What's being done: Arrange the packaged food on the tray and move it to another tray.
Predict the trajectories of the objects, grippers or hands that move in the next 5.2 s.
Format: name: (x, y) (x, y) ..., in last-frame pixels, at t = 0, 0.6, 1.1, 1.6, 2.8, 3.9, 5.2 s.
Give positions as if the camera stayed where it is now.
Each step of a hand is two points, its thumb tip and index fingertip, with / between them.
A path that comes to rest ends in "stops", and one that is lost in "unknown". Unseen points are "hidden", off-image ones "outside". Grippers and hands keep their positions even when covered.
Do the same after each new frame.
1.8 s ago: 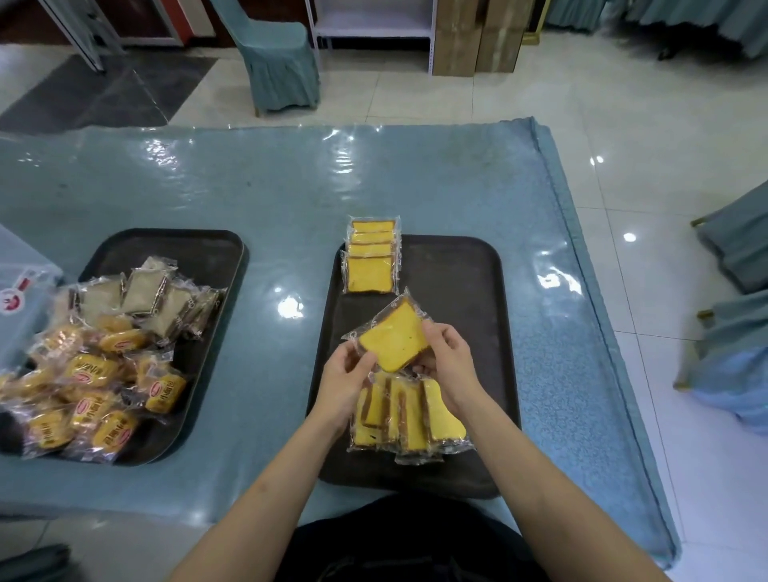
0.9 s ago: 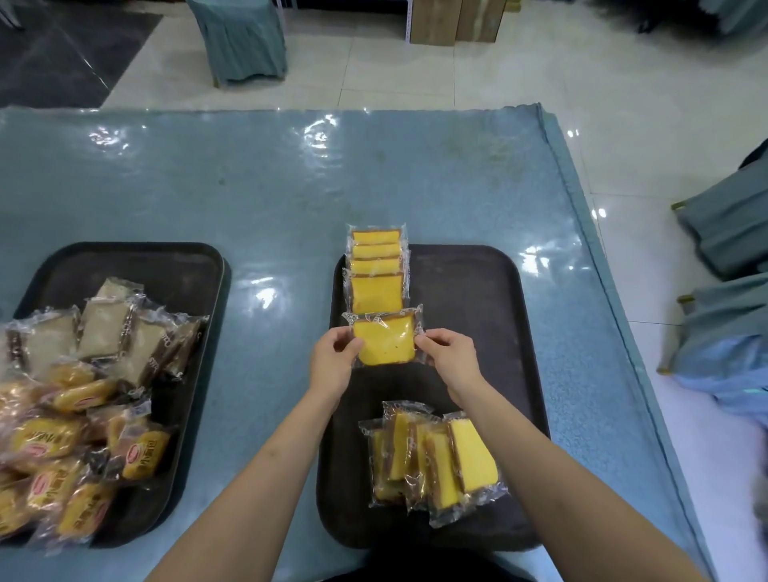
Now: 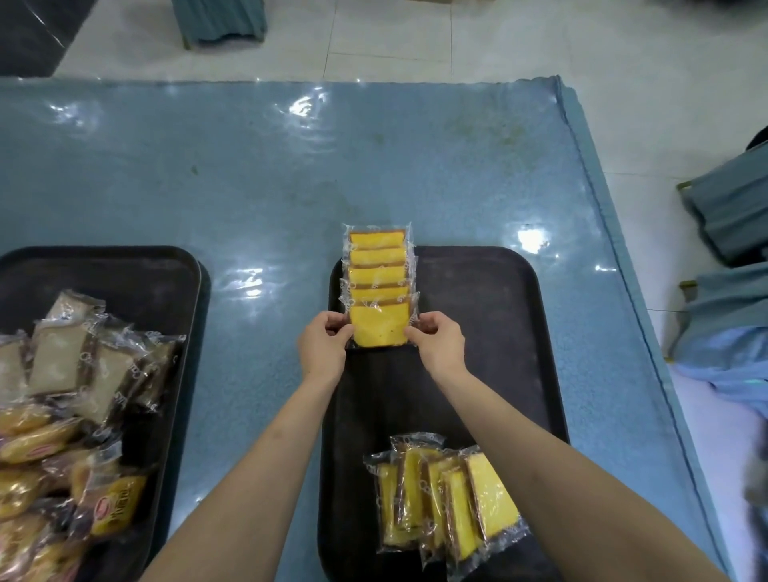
yellow cake slice packet: (491, 494) (491, 494) (491, 494) (491, 489) (448, 447) (393, 375) (383, 344)
left hand: (350, 326)/(348, 320) (347, 336)/(338, 327) (402, 408)/(398, 398) (438, 472)/(436, 458) (420, 467)/(419, 459) (348, 379)/(348, 366) (356, 379)/(345, 346)
right hand: (408, 328)/(414, 323) (420, 339)/(427, 329) (465, 386)/(462, 377) (487, 447)/(471, 434) (487, 425)/(480, 424) (432, 378)/(427, 363) (427, 366)/(430, 344)

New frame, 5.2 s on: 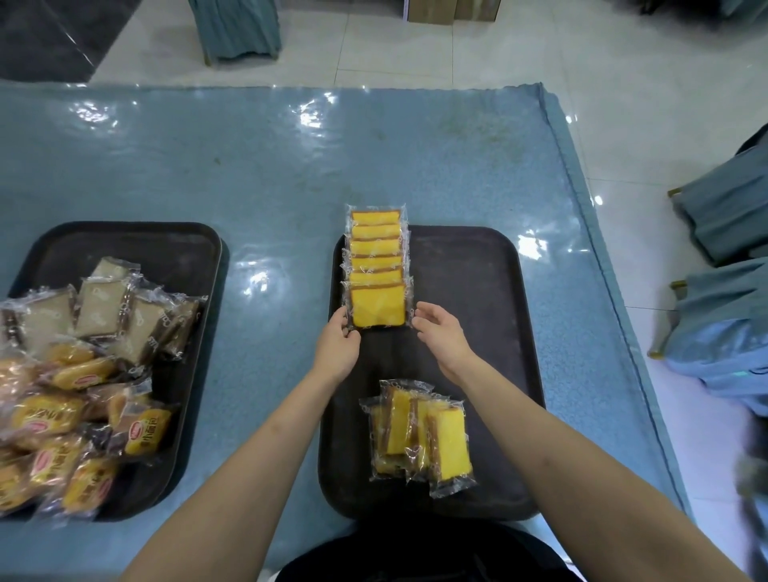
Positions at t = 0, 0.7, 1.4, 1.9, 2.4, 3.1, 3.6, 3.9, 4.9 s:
yellow cake slice packet: (450, 444) (450, 444) (462, 450) (491, 404) (485, 373) (440, 369) (398, 365) (386, 348) (380, 318)
left hand: (354, 331)/(345, 305) (387, 399)/(386, 384) (416, 443)/(407, 415) (441, 454)/(438, 424) (458, 463)/(461, 438) (409, 403)/(397, 381) (368, 377)/(369, 370) (357, 357)/(358, 350) (347, 340)/(344, 321)
right hand: (415, 321)/(419, 305) (449, 370)/(443, 361) (468, 415)/(463, 418) (521, 387)/(517, 389) (526, 375)/(523, 374) (484, 374)/(481, 373) (437, 364)/(436, 359) (421, 353)/(422, 344) (410, 336)/(419, 319)

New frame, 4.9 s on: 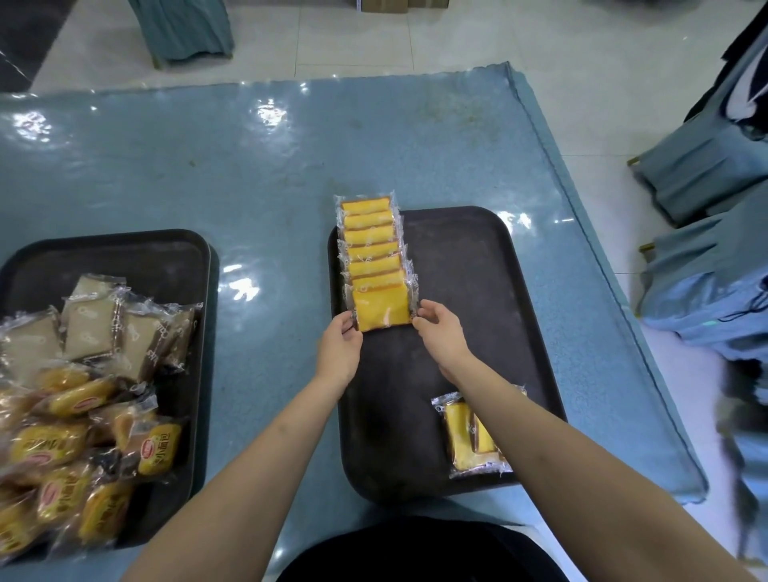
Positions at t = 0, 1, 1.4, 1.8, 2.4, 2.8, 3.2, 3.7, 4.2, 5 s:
yellow cake slice packet: (531, 444) (531, 444) (531, 444) (537, 439) (499, 413) (462, 388) (427, 363) (398, 338) (388, 328) (388, 328)
left hand: (356, 330)/(349, 312) (453, 423)/(452, 412) (475, 437)/(473, 425) (480, 435)/(477, 423) (464, 420)/(454, 407) (420, 388)/(417, 381) (388, 361)/(386, 357) (359, 350)/(356, 330) (356, 342)/(357, 321) (366, 351)/(360, 327)
right hand: (418, 319)/(424, 302) (514, 367)/(506, 357) (514, 388)/(502, 380) (511, 387)/(507, 392) (508, 367)/(500, 368) (484, 359)/(475, 353) (457, 346)/(450, 338) (434, 340)/(423, 323) (423, 337)/(416, 318) (432, 337)/(423, 324)

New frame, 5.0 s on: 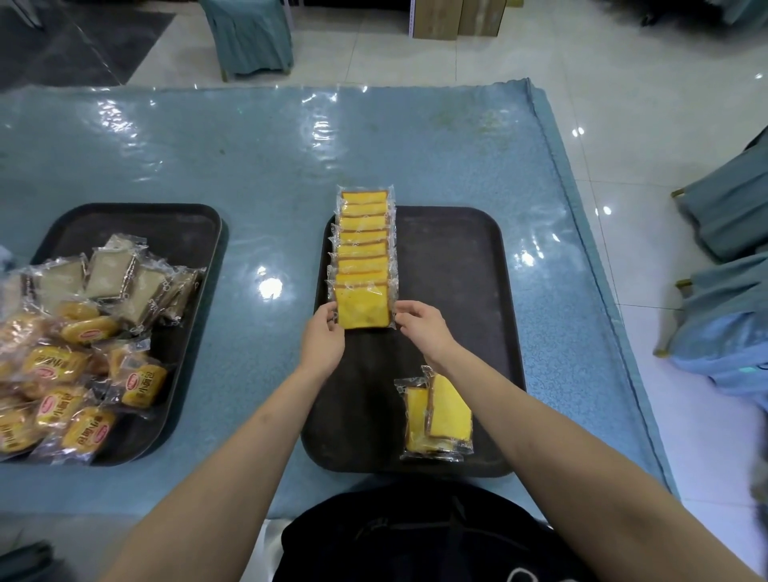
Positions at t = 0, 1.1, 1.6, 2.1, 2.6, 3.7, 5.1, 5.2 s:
yellow cake slice packet: (449, 409) (449, 409) (454, 410) (444, 396) (410, 378) (362, 325) stops
left hand: (336, 322)/(335, 301) (412, 409)/(409, 392) (416, 409)/(411, 396) (413, 407)/(404, 387) (383, 385)/(378, 375) (330, 336)/(329, 315) (345, 358)/(341, 338) (352, 369)/(350, 351)
right hand: (400, 317)/(395, 306) (454, 374)/(450, 362) (458, 373)/(456, 374) (462, 363)/(459, 364) (440, 355)/(436, 351) (394, 328)/(396, 314) (422, 337)/(416, 327) (426, 343)/(420, 333)

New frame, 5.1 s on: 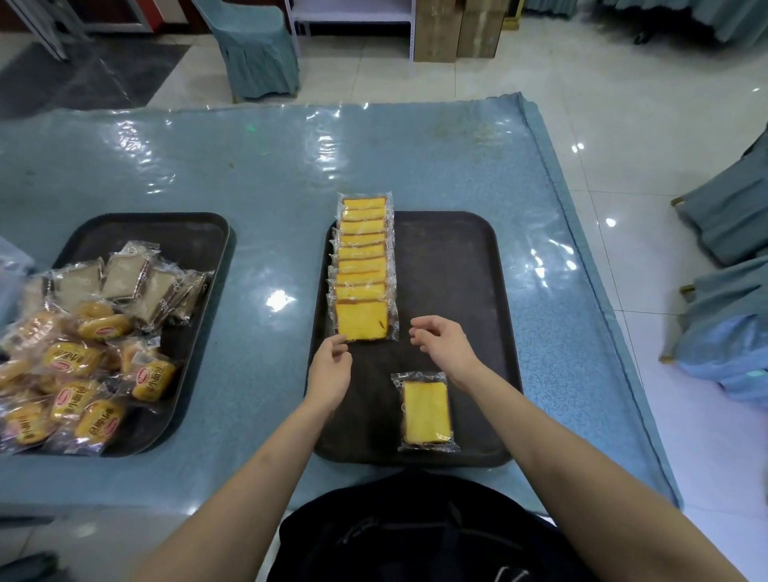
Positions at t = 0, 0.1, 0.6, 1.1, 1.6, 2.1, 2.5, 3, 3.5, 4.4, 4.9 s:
yellow cake slice packet: (426, 412) (426, 412) (426, 412) (429, 420) (412, 398) (385, 387) (377, 372) (363, 345) (360, 336) (361, 337) (352, 338)
left hand: (344, 353)/(341, 334) (351, 363)/(350, 346) (384, 414)/(387, 404) (381, 420)/(385, 411) (378, 407)/(367, 396) (354, 395)/(355, 387) (347, 378)/(350, 369) (332, 351)/(334, 338) (330, 352)/(331, 332) (321, 346)/(323, 328) (242, 341)/(245, 326)
right hand: (418, 331)/(413, 322) (422, 336)/(416, 328) (426, 371)/(422, 364) (427, 377)/(424, 377) (434, 367)/(432, 365) (417, 375)/(415, 370) (409, 370)/(407, 359) (390, 353)/(390, 336) (386, 350)/(391, 330) (399, 338)/(396, 322) (323, 322)/(313, 312)

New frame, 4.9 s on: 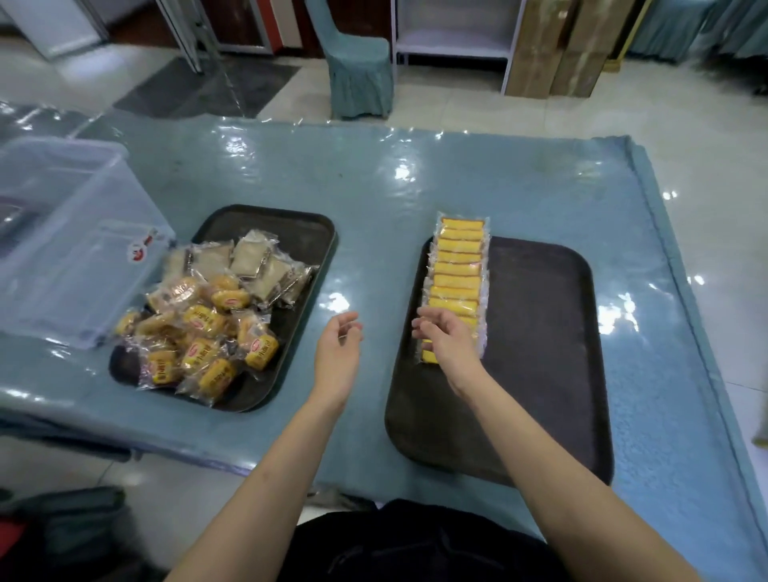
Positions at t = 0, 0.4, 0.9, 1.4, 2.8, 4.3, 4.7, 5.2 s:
brown cake slice packet: (210, 260) (210, 260) (210, 260) (210, 260) (230, 256) (208, 217) (221, 242) (259, 274)
bunch of brown cake slice packets: (251, 258) (251, 258) (251, 258) (251, 258) (257, 248) (255, 219) (246, 241) (272, 287)
left hand: (354, 328)/(358, 316) (247, 302)/(254, 295) (176, 272)/(187, 268) (164, 251)/(165, 250) (226, 255)/(214, 249) (191, 214)/(190, 202) (201, 237)/(209, 226) (244, 268)/(254, 257)
right hand: (425, 325)/(418, 314) (312, 304)/(304, 297) (239, 280)/(235, 274) (248, 277)/(257, 271) (263, 247)/(286, 264) (260, 230)/(287, 222) (238, 252)/(271, 247) (264, 283)/(306, 287)

